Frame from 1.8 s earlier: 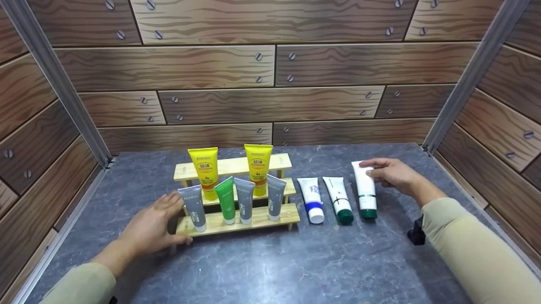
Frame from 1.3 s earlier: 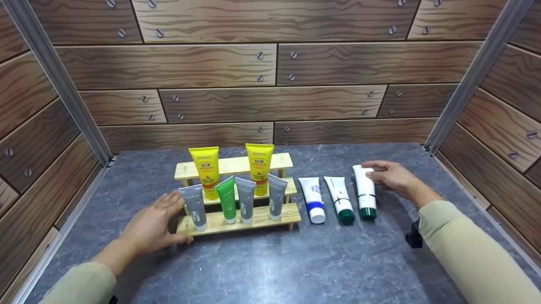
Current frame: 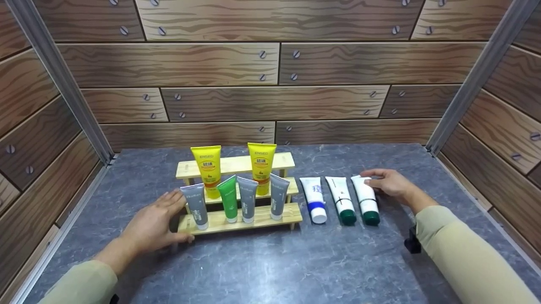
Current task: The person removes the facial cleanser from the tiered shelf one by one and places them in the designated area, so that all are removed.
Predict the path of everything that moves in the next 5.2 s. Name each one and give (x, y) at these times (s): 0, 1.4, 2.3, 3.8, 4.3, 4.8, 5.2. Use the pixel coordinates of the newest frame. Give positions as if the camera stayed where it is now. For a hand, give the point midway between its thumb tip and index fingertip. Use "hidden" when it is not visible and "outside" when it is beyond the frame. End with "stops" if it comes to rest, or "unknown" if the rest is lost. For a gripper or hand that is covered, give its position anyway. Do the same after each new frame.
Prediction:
right hand: (367, 181) (369, 182) (377, 187) (292, 157) (269, 159) (265, 163) (266, 162)

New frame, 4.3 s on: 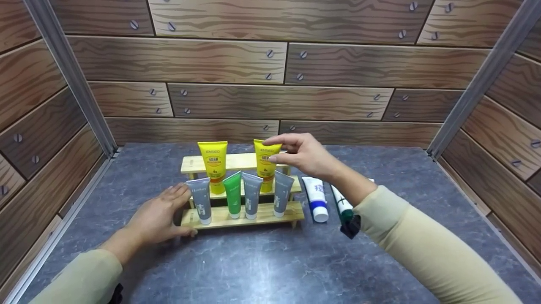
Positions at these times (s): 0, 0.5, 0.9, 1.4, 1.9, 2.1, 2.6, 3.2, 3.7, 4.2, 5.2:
yellow cleanser tube: (267, 165) (267, 165) (267, 165) (267, 161) (271, 154) (276, 146) (304, 128) (349, 124) (378, 136) (397, 149) (406, 183)
right hand: (274, 156) (270, 161) (270, 160) (273, 157) (279, 147) (285, 140) (314, 121) (357, 115) (384, 124) (402, 137) (407, 170)

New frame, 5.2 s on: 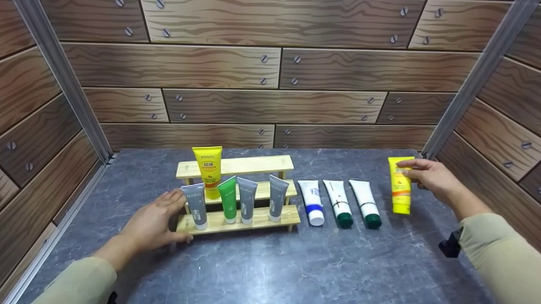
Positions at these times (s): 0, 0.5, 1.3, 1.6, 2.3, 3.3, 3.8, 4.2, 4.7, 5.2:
yellow cleanser tube: (401, 185) (399, 196) (393, 200) (391, 201) stops
right hand: (402, 172) (398, 183) (391, 185) (391, 187) (391, 189) (398, 172) (344, 140) (278, 134) (231, 145) (214, 165)

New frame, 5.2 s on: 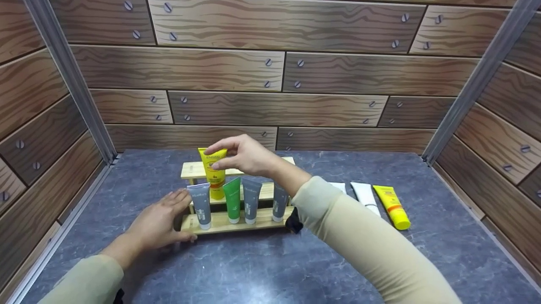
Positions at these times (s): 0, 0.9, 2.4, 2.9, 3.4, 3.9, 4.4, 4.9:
yellow cleanser tube: (215, 172) (214, 170) (318, 121) (359, 135) (395, 157) (414, 173) (415, 186) (419, 197)
right hand: (219, 165) (222, 165) (330, 109) (369, 122) (403, 142) (416, 158) (415, 170) (417, 182)

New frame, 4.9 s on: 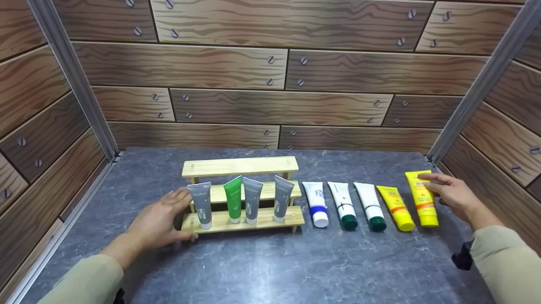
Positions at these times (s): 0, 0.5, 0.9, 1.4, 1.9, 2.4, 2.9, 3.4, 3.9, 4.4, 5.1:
yellow cleanser tube: (423, 198) (423, 205) (423, 205) (421, 206) (421, 207) (423, 208) (426, 211) stops
right hand: (422, 183) (421, 188) (421, 189) (421, 189) (421, 190) (423, 191) (429, 194) (430, 175) (388, 167) (348, 181) (302, 195)

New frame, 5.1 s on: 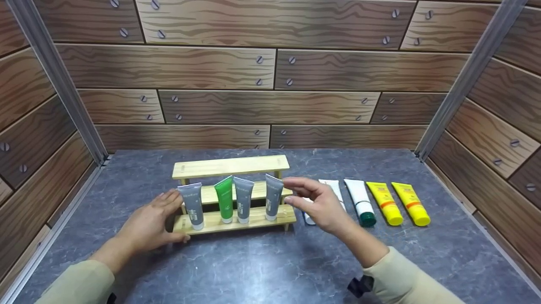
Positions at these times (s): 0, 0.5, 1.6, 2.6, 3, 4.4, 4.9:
small gray tube with white cap: (273, 197) (272, 197) (275, 209) (311, 234) (324, 241) (326, 255) (325, 259)
right hand: (292, 193) (280, 198) (277, 200) (311, 219) (322, 222) (323, 240) (321, 243)

